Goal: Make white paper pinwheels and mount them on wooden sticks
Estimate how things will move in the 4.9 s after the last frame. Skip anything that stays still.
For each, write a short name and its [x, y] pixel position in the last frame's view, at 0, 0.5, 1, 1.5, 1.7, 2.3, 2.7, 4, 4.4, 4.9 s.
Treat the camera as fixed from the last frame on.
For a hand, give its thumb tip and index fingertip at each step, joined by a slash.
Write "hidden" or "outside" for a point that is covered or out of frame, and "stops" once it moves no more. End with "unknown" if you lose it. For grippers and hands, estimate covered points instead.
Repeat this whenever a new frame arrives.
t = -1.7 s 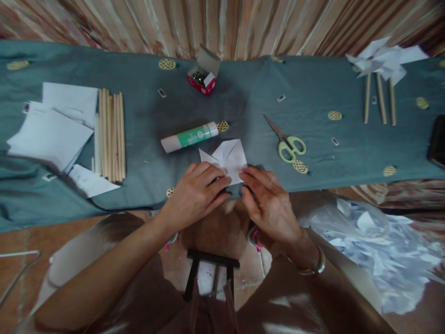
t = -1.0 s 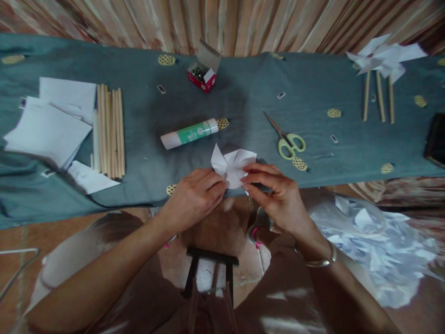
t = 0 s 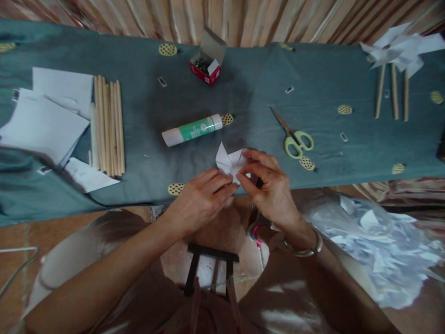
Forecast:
left hand: [232, 194]/[237, 189] [230, 191]/[236, 190] [231, 191]/[236, 190] [231, 192]/[236, 189] [231, 192]/[236, 190] [228, 187]/[232, 182] [231, 187]/[230, 180] [227, 195]/[233, 190] stops
right hand: [241, 175]/[238, 177] [241, 174]/[238, 176] [242, 174]/[237, 176] [241, 176]/[231, 175] [245, 180]/[231, 174] [261, 178]/[247, 163] [256, 180]/[246, 171] [239, 179]/[234, 180] [237, 179]/[234, 175] [237, 178]/[230, 175]

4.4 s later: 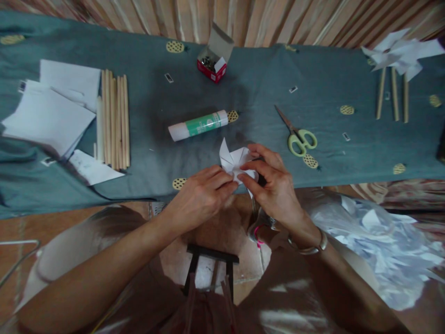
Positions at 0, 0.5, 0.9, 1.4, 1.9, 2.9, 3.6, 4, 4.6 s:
white paper pinwheel: [234, 164] [235, 163] [236, 163] [237, 163] [238, 163] [228, 149] [239, 146] [240, 140] [238, 141]
left hand: [233, 191]/[236, 189] [232, 190]/[235, 188] [234, 192]/[236, 188] [231, 182]/[231, 172] [214, 176]/[211, 161] [235, 159]/[232, 154] [245, 155]/[238, 156] [244, 145]/[239, 145] [240, 149]/[235, 152]
right hand: [242, 174]/[239, 171] [242, 174]/[235, 171] [245, 179]/[232, 170] [244, 180]/[230, 171] [246, 176]/[236, 167] [250, 161]/[258, 127] [248, 151]/[256, 131] [250, 145]/[265, 122] [244, 141]/[258, 120]

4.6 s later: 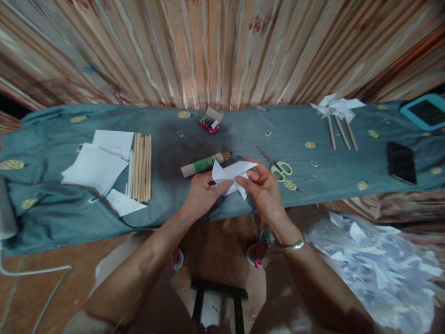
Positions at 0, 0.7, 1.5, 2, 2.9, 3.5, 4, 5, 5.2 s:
white paper pinwheel: [233, 176] [226, 175] [199, 163] [162, 146] [161, 147] [161, 148] [164, 148] [169, 148] [168, 148]
left hand: [235, 182]/[231, 183] [227, 179]/[225, 178] [202, 167]/[201, 167] [166, 148]/[163, 144] [165, 148]/[163, 144] [165, 148]/[166, 146] [169, 150]/[168, 147] stops
right hand: [236, 177]/[245, 161] [229, 176]/[237, 160] [234, 154]/[236, 149] [207, 107]/[204, 109] [204, 123]/[203, 127] [203, 122]/[205, 127] [211, 119]/[208, 120] stops

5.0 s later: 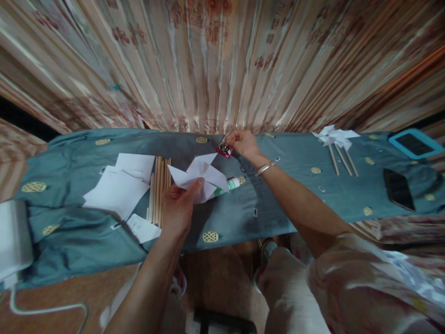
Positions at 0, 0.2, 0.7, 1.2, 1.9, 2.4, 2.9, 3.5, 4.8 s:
white paper pinwheel: [200, 177] [199, 177] [199, 178] [199, 177] [196, 177] [215, 188] [235, 191] [235, 190] [246, 195]
left hand: [205, 180]/[200, 175] [204, 180]/[200, 175] [205, 181]/[201, 176] [204, 180]/[199, 175] [200, 180]/[197, 176] [220, 191]/[216, 189] [238, 194]/[234, 193] [238, 193]/[235, 191] [250, 198]/[245, 197]
right hand: [228, 142]/[224, 142] [228, 144]/[223, 144] [226, 146]/[224, 146] [225, 146]/[224, 147] [230, 142]/[227, 146] [253, 197]/[251, 200] [268, 199]/[261, 197] [258, 202]/[254, 206] [265, 207]/[261, 208]

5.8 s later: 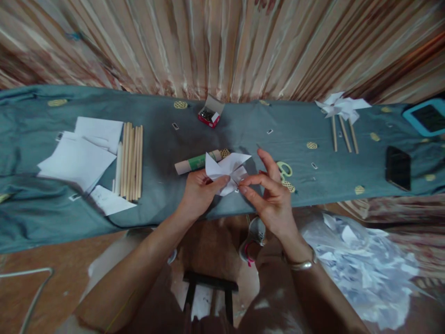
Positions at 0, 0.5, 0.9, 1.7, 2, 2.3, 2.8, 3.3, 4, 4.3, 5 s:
white paper pinwheel: [228, 173] [230, 176] [230, 176] [230, 176] [230, 176] [230, 177] [234, 180] stops
left hand: [231, 179]/[229, 179] [236, 183]/[232, 184] [236, 183]/[233, 181] [235, 184]/[234, 180] [238, 185]/[235, 179] [239, 184]/[234, 179] stops
right hand: [241, 186]/[241, 188] [239, 184]/[237, 186] [238, 184]/[238, 186] [239, 182]/[238, 185] [237, 182]/[237, 184] [238, 182]/[240, 180] [244, 179]/[241, 178] [239, 182]/[241, 180] [238, 181]/[241, 182] [238, 181]/[241, 182] [236, 182]/[238, 183]

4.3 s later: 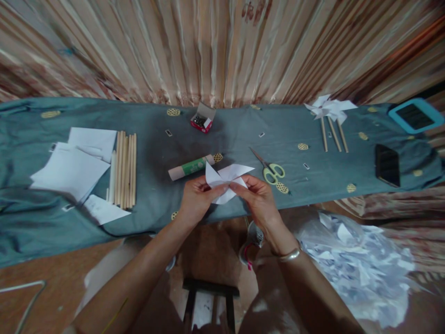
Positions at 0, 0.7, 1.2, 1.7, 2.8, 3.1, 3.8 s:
white paper pinwheel: [227, 183] [226, 182] [225, 183] [222, 184] [237, 175] [238, 176] [233, 216]
wooden stick: hidden hidden hidden hidden hidden [136, 162] [204, 232]
left hand: [231, 187]/[225, 182] [231, 185]/[225, 182] [230, 188]/[225, 184] [225, 186]/[221, 186] [136, 169]/[134, 165] [137, 167]/[135, 163] [206, 228]/[205, 232]
right hand: [230, 185]/[233, 186] [227, 186]/[230, 186] [226, 186]/[228, 186] [223, 185]/[224, 183] [239, 179]/[239, 173] [240, 179]/[240, 173] [236, 219]/[236, 217]

